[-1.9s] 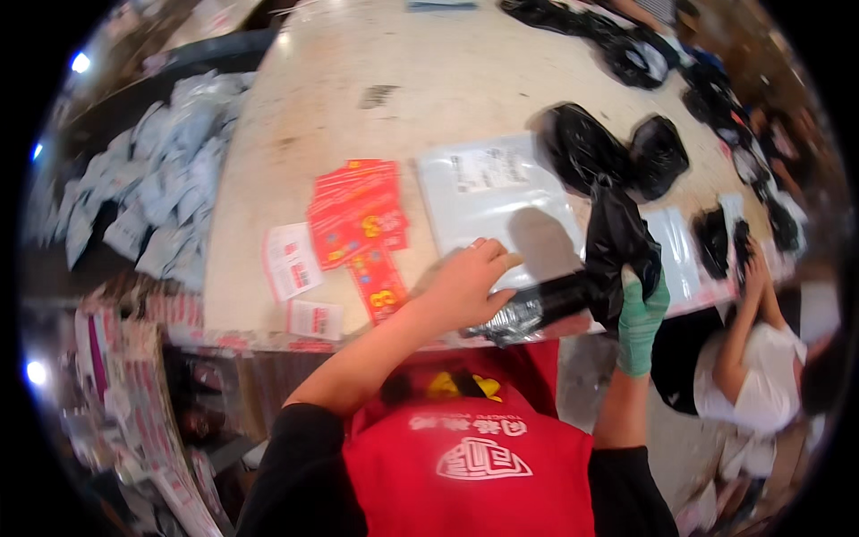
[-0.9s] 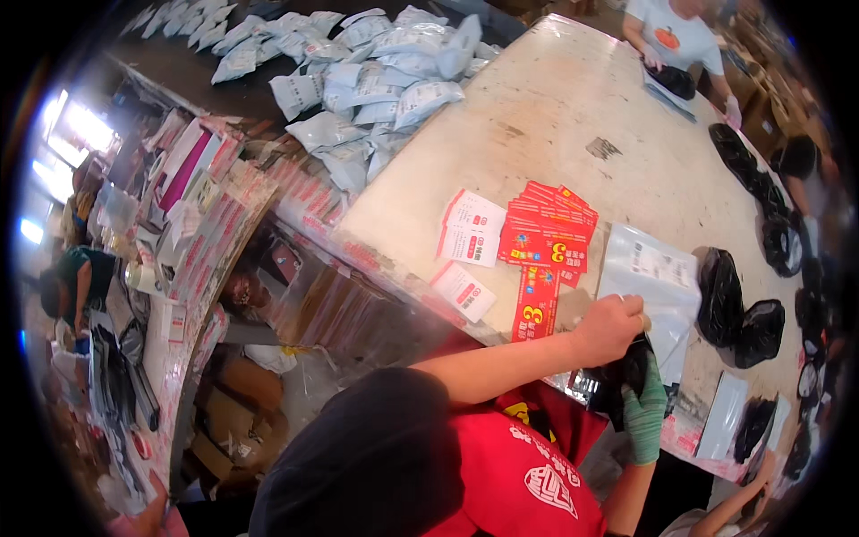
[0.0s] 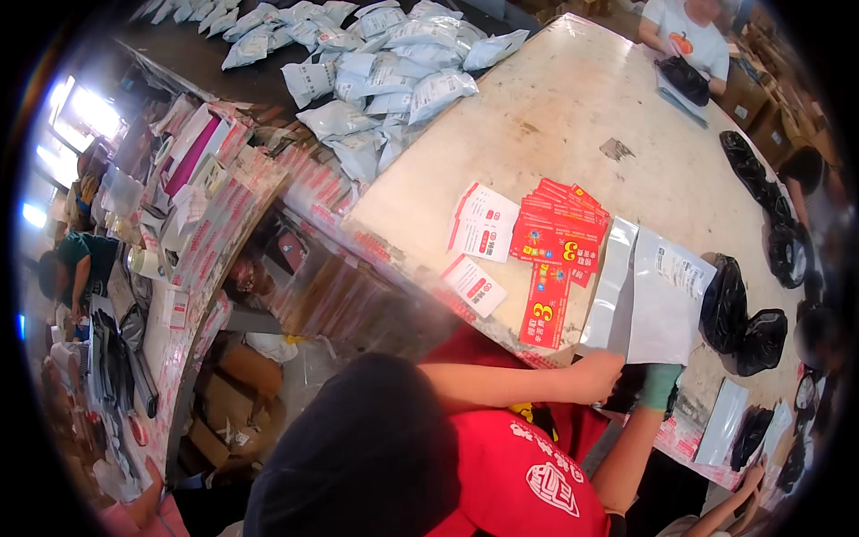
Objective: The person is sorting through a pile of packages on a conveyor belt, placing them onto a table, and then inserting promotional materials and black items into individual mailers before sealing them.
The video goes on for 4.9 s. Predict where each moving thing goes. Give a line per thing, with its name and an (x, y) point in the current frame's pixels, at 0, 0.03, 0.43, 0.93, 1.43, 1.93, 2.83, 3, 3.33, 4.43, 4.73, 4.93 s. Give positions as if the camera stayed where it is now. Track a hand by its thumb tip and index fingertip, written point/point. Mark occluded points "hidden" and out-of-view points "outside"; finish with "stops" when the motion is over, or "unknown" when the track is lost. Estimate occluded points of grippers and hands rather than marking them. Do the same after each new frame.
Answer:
gray mailer with shipping label: (664, 302) (666, 304) (663, 313) (654, 315) (646, 310) (634, 304) (660, 298) (642, 275) (553, 252) (300, 12) stops
left hand: (617, 378)/(609, 377) (617, 376)/(609, 375) (591, 362)/(591, 359) (577, 358)/(575, 360) (574, 350)/(571, 355) (579, 318)/(614, 324) (638, 297)/(639, 313) (622, 272)/(630, 299) (523, 216)/(544, 243) (332, 42)/(346, 41) (449, 55)/(453, 39) (435, 66)/(440, 61)
right hand: (649, 338)/(661, 326) (647, 338)/(659, 325) (625, 311)/(639, 297) (600, 373)/(609, 365) (602, 368)/(609, 364) (634, 406)/(647, 386) (680, 350)/(673, 337) (676, 339)/(664, 322) (597, 292)/(582, 269) (497, 127)/(518, 108) (499, 115)/(518, 99) (502, 117)/(522, 100)

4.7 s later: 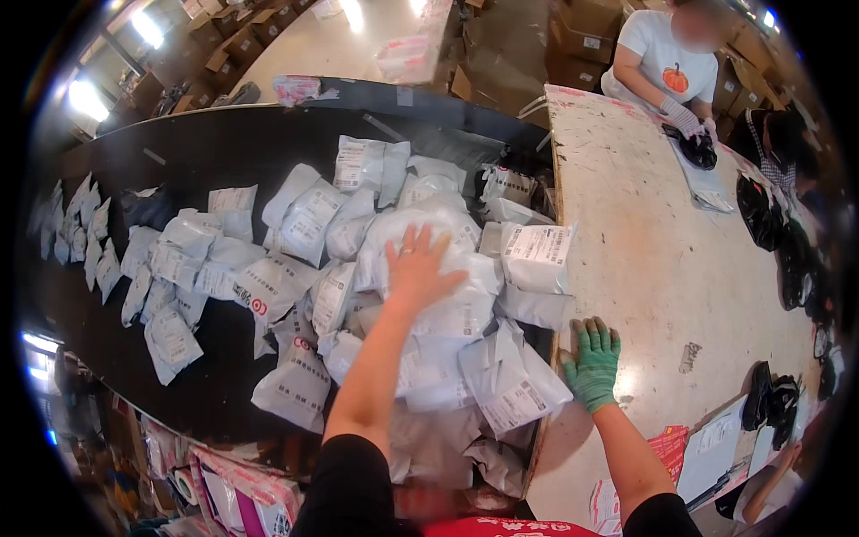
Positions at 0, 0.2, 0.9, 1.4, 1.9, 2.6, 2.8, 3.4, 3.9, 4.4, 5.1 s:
folded gray package: hidden hidden (433, 160) (425, 171) (517, 255) (575, 379) (563, 396) (554, 417) (607, 389) (601, 387) (594, 401)
left hand: (462, 279)/(449, 239) (444, 291)/(436, 264) (419, 176)/(415, 168) (411, 194)/(405, 184) (494, 269)/(490, 255) (535, 392)/(530, 370) (531, 400)/(517, 378) (536, 400)/(530, 380) (580, 389)/(580, 361) (565, 394)/(564, 358) (562, 405)/(558, 391)
right hand: (565, 352)/(579, 320) (569, 353)/(584, 322) (569, 360)/(585, 328) (568, 354)/(583, 323) (585, 329)/(595, 302) (556, 399)/(561, 371) (549, 415)/(554, 386) (556, 410)/(558, 384) (589, 397)/(595, 375) (584, 396)/(593, 370) (582, 408)/(589, 386)

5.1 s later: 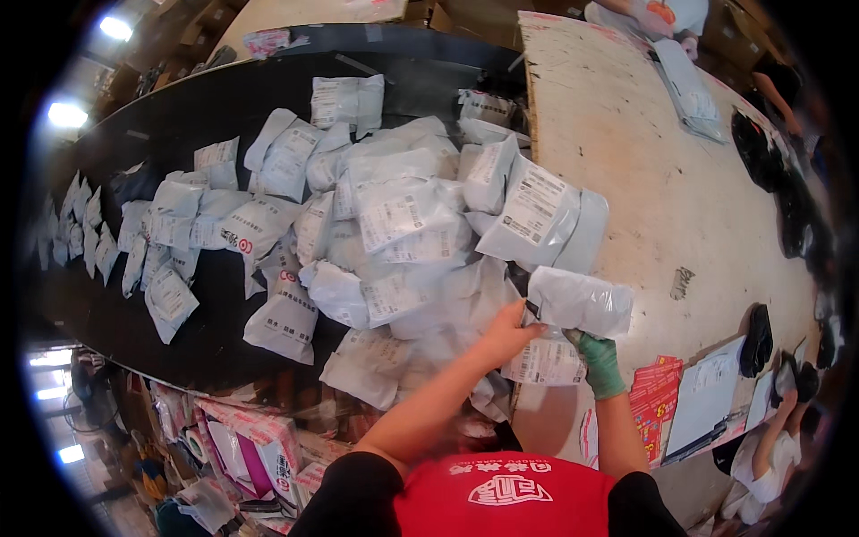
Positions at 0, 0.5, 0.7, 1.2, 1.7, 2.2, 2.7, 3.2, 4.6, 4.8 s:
folded gray package: (570, 317) (618, 322) stops
gray sealed package: (403, 215) (405, 205) (403, 209) (369, 224) (166, 257) stops
gray package with barcode label: hidden hidden (438, 226) (438, 226) (438, 226) (450, 218) (453, 214) (463, 224) (458, 257) hidden
gray package with red logo: hidden hidden hidden hidden hidden hidden hidden (417, 224) (405, 224) (437, 265)
left hand: (545, 326)/(540, 312) (409, 228)/(402, 191) (383, 226)/(375, 202) (365, 250)/(360, 235) (344, 232)/(336, 223) (453, 233)/(418, 225) (470, 239)/(431, 230) (479, 237)/(453, 233) (421, 242)/(412, 227) (441, 277)/(434, 258)
right hand: (566, 331)/(574, 308) (633, 334)/(641, 318) (673, 335)/(692, 324) (528, 315)/(529, 295) (530, 313)/(533, 297) (536, 315)/(535, 297) (541, 312)/(537, 292) (537, 313)/(533, 294) (531, 313)/(527, 295) (520, 303)/(523, 274)

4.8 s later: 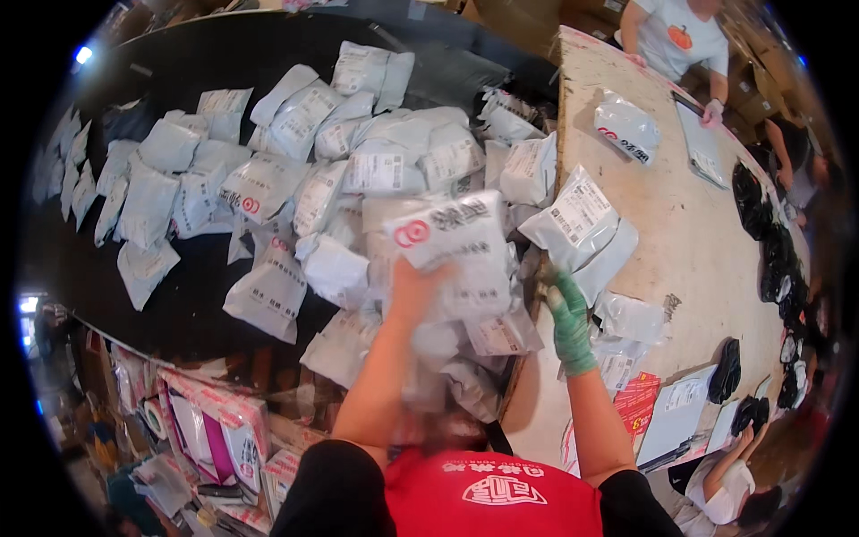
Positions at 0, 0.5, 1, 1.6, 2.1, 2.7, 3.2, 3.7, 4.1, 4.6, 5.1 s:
gray package with large label: (582, 230) (582, 230) (582, 230) (582, 230) (582, 230) (582, 230) (592, 211) (536, 293) (489, 268) (545, 249) (559, 253)
gray package with red logo: (450, 255) (555, 341) (580, 353) (585, 339) (585, 351) (481, 364) (442, 382) stops
gray sealed package: hidden (411, 227) (376, 238) (364, 351) (359, 349) (359, 349) (359, 349) (359, 349) (359, 349) (359, 349) hidden
gray package with red-stamped label: hidden hidden hidden hidden hidden (384, 169) (384, 169) (384, 169) (384, 169) (384, 169) (369, 96)
left hand: (451, 269)/(446, 248) (414, 285)/(419, 249) (354, 258)/(356, 234) (351, 381)/(365, 356) (461, 399)/(466, 392) (416, 303)/(434, 269) (425, 303)/(433, 270) (516, 310)/(511, 293) (479, 301)/(475, 281) (460, 242)/(458, 232) (361, 119)/(367, 118)
right hand: (530, 305)/(534, 278) (571, 359)/(574, 338) (593, 365)/(601, 343) (602, 359)/(610, 336) (602, 373)/(611, 348) (495, 392)/(500, 372) (579, 249)/(591, 213) (552, 324)/(566, 299) (503, 292)/(501, 279) (550, 283)/(552, 276) (560, 282)/(567, 275)

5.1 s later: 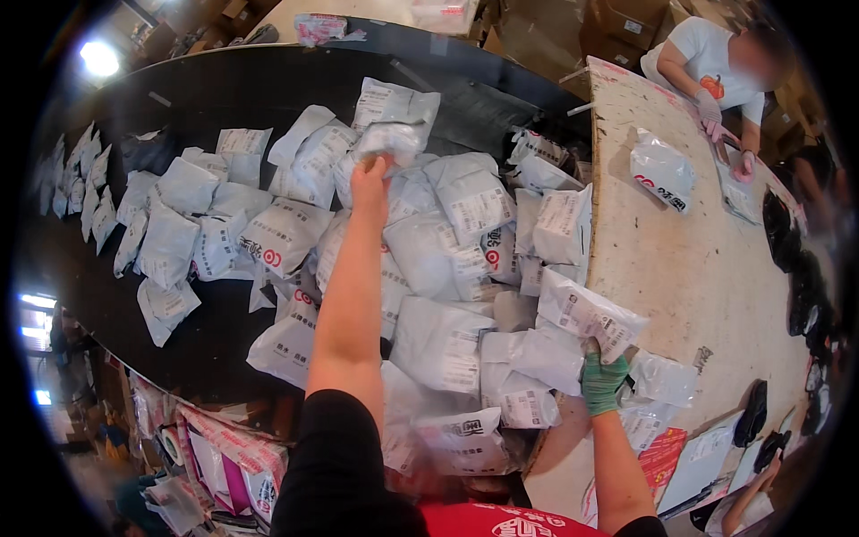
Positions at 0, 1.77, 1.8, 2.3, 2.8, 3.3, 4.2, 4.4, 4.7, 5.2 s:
gray package with large label: (591, 314) (590, 308) (591, 307) (587, 311) (585, 315) (585, 319) (584, 316) (583, 314) (594, 313) (633, 335)
gray package with red-stamped label: (388, 142) (447, 185) stops
gray sealed package: hidden (303, 230) (304, 232) (358, 226) (395, 253) stops
gray sealed package: (562, 226) (562, 226) (562, 226) (562, 226) (547, 217) (326, 225) stops
crumpled gray package: hidden hidden hidden hidden hidden (498, 265) (522, 228) (497, 227) (507, 258) (536, 347)
left hand: (382, 166)/(388, 165) (307, 253)/(297, 248) (311, 254)/(301, 248) (361, 264)/(334, 231) (538, 237)/(532, 222) (452, 249)/(456, 217) (504, 235)/(476, 208) (479, 254)/(448, 216) (470, 287)/(431, 227) (495, 366)/(476, 297)
right hand: (590, 340)/(597, 332) (591, 336)/(597, 326) (593, 336)/(598, 327) (586, 339)/(593, 333) (585, 342)/(591, 333) (589, 345)/(593, 334) (586, 344)/(593, 334) (586, 343)/(592, 334) (597, 336)/(606, 323) (548, 379)/(552, 347)

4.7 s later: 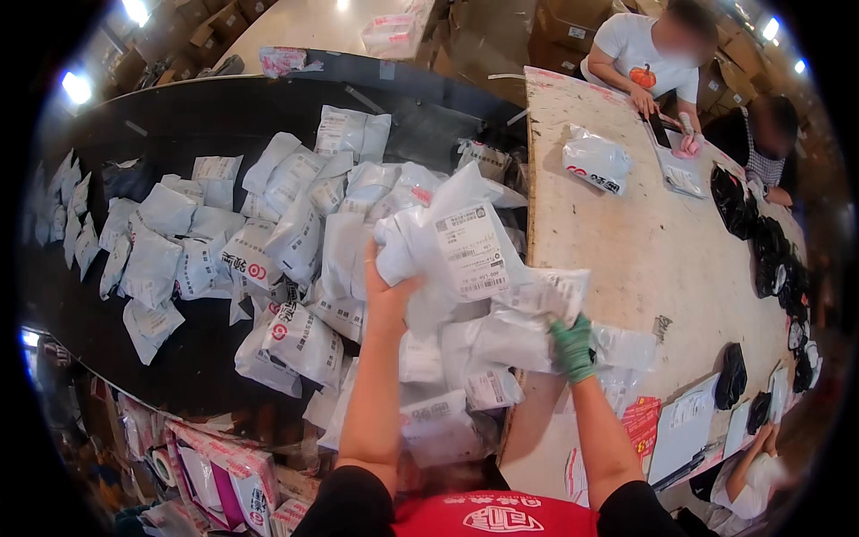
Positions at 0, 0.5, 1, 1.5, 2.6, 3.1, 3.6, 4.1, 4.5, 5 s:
gray package with large label: (548, 298) (579, 307) stops
crumpled gray package: (450, 248) (486, 325) (487, 368) (529, 376) (526, 372) (507, 346) (510, 341) (510, 343) (519, 339) (502, 344)
small gray package: hidden (498, 253) (498, 253) (494, 243) (479, 276) (244, 249) (285, 224) hidden hidden hidden
gray package with red logo: (252, 255) (252, 255) (252, 255) (252, 255) (252, 255) (277, 245) (301, 236) (284, 243) stops
left hand: (422, 278)/(384, 230) (452, 347)/(429, 288) (470, 378)/(469, 358) (497, 264)/(468, 240) (474, 290)/(464, 276) (278, 257)/(245, 255) (314, 249)/(295, 231) (273, 264)/(252, 261) (270, 260)/(256, 261) (282, 333)/(272, 306)
right hand: (551, 317)/(559, 305) (503, 356)/(505, 327) (496, 388)/(496, 370) (526, 401)/(526, 388) (530, 398)/(535, 388) (524, 368)/(532, 355) (532, 357)/(537, 349) (533, 358)/(539, 349) (538, 360)/(547, 347) (526, 362)/(533, 350)

